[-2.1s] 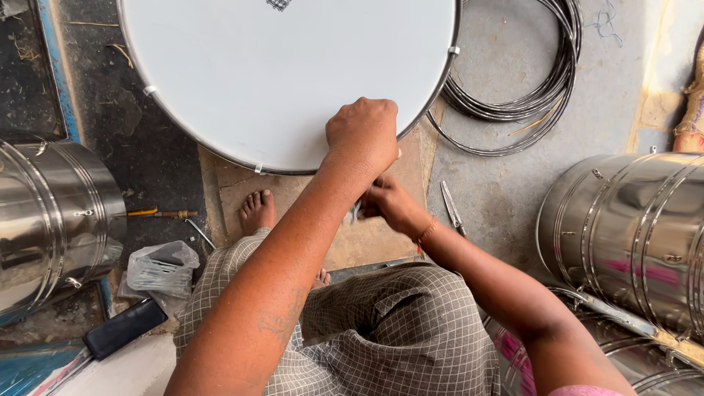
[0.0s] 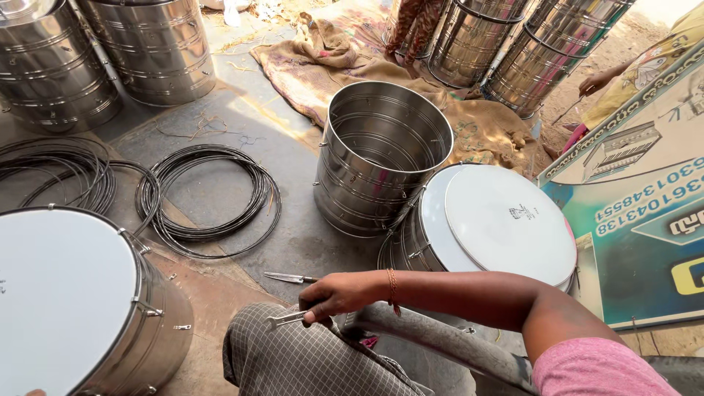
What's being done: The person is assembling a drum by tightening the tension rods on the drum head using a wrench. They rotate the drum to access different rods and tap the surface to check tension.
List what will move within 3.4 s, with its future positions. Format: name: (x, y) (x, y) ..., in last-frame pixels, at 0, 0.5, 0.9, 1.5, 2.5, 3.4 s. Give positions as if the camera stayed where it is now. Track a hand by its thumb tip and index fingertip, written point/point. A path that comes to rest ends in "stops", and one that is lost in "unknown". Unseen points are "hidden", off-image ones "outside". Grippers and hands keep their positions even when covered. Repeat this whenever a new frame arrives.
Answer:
steel drum with white printed head: (55, 303) (42, 313) outside outside outside outside
small steel wrench: (288, 319) (245, 280) (221, 313) (185, 355) (186, 351) (206, 333)
right hand: (304, 321)/(310, 323) (253, 296)/(257, 283) (229, 320)/(229, 315) (170, 349)/(169, 347) (182, 345)/(183, 344) (209, 337)/(212, 337)

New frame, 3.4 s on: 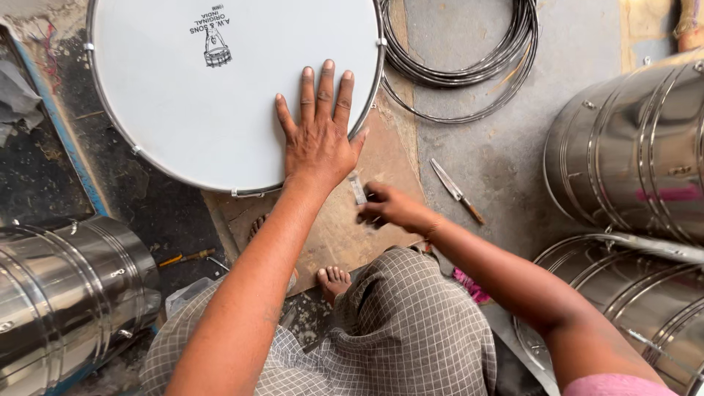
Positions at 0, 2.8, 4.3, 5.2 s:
steel drum with white printed head: (235, 61) (124, 127) (225, 79) (215, 86)
small steel wrench: (360, 195) (418, 150) (361, 200) (355, 203)
left hand: (365, 134)/(347, 76) (323, 114)/(297, 49) (380, 124)/(360, 62) (378, 122)/(358, 60)
right hand: (361, 202)/(362, 202) (393, 163)/(397, 163) (353, 197)/(352, 193) (347, 188)/(342, 184)

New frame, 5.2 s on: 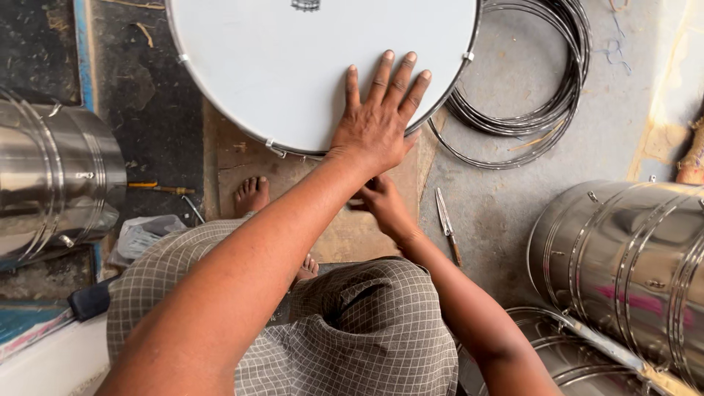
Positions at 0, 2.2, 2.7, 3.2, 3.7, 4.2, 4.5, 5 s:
steel drum with white printed head: (323, 42) (352, 9) (344, 23) (393, 22) (345, 29) outside outside (340, 2)
small steel wrench: (356, 201) hidden (498, 209) (468, 141) (497, 147) (380, 202) (388, 191) (423, 181)
left hand: (418, 137)/(426, 72) (314, 145)/(306, 122) (360, 174)/(344, 84) (284, 56)/(258, 38) (341, 145)/(322, 132) (469, 138)/(476, 54) (461, 135)/(469, 56) (454, 132)/(463, 57)
right hand: (356, 184)/(351, 178) (437, 161)/(436, 167) (497, 214)/(491, 218) (442, 140)/(454, 152) (488, 150)/(482, 152) (381, 175)/(370, 175) (388, 175)/(378, 176) (427, 183)/(424, 178)

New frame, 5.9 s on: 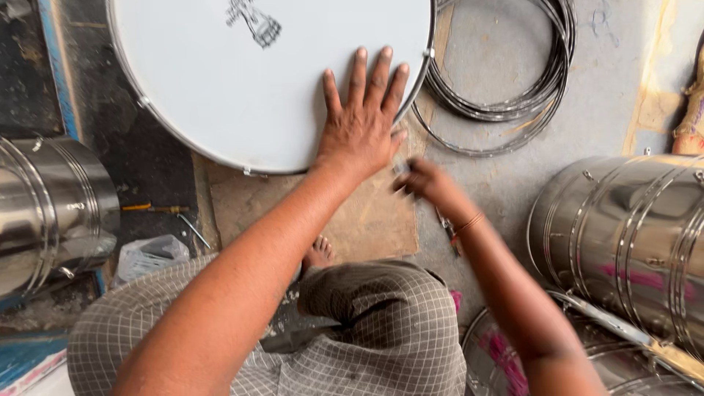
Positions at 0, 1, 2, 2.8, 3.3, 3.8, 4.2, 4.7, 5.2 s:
steel drum with white printed head: (272, 46) (269, 56) (269, 64) (266, 62) (266, 61) (266, 57) (268, 61) (265, 64) (267, 58)
small steel wrench: (401, 173) (388, 179) (373, 199) (398, 165) (350, 201) (383, 175) (383, 175) (382, 174) (355, 194)
left hand: (405, 136)/(402, 67) (401, 133)/(397, 66) (398, 128)/(396, 63) (396, 127)/(393, 62) (397, 123)/(394, 57) (399, 123)/(397, 56) (398, 122)/(395, 56) stops
right hand: (404, 175)/(399, 172) (388, 185)/(388, 177) (373, 197)/(371, 193) (393, 162)/(391, 158) (348, 182)/(341, 181) (388, 179)/(384, 173) (341, 178)/(334, 175) (380, 174)/(378, 178) (354, 174)/(349, 173)

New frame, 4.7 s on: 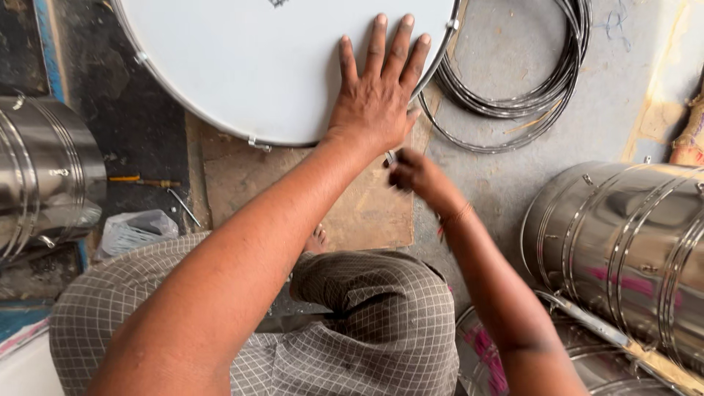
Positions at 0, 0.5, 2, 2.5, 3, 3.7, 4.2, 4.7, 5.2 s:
steel drum with white printed head: (284, 31) (287, 24) (285, 17) (285, 9) outside (362, 8) (245, 19) (330, 15) outside
small steel wrench: (393, 163) (362, 181) (359, 184) (412, 127) (482, 234) (404, 152) (394, 106) (475, 124) (523, 76)
left hand: (420, 107)/(425, 35) (421, 107)/(426, 32) (417, 103)/(427, 32) (423, 108)/(431, 37) (376, 125)/(339, 50) (260, 53)/(234, 36) (254, 140)/(237, 128) (318, 167)/(291, 147) (364, 111)/(349, 112)
right hand: (391, 163)/(388, 166) (364, 161)/(358, 159) (361, 177)/(355, 174) (400, 145)/(401, 151) (484, 239)/(491, 240) (400, 150)/(398, 149) (395, 104)/(402, 102) (464, 122)/(461, 122) (512, 78)/(511, 83)

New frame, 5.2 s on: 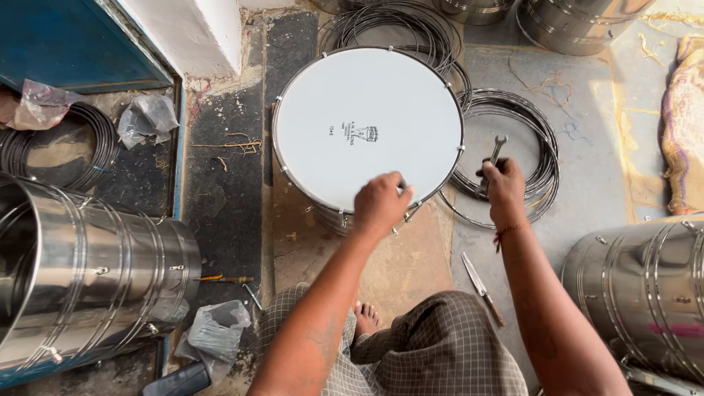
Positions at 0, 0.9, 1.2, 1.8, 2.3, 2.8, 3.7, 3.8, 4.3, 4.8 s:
steel drum with white printed head: (367, 134) (382, 133) (373, 129) (394, 112) (390, 123) (390, 118) stops
small steel wrench: (493, 161) (484, 167) (474, 191) (420, 238) (427, 234) (429, 242) (440, 231) (428, 243) (437, 220) (415, 241)
left hand: (405, 185)/(395, 189) (266, 91)/(266, 84) (279, 137)/(266, 128) (471, 185)/(464, 139) (461, 191)/(459, 148) (461, 187)/(461, 146) (455, 183)/(457, 144) stops
right hand: (486, 162)/(488, 166) (486, 163)/(482, 176) (477, 194)/(466, 196) (418, 238)/(415, 239) (429, 231)/(418, 229) (429, 246)/(427, 248) (441, 235)/(439, 240) (427, 245)/(426, 249) (432, 223)/(428, 227) (413, 244)/(409, 246)

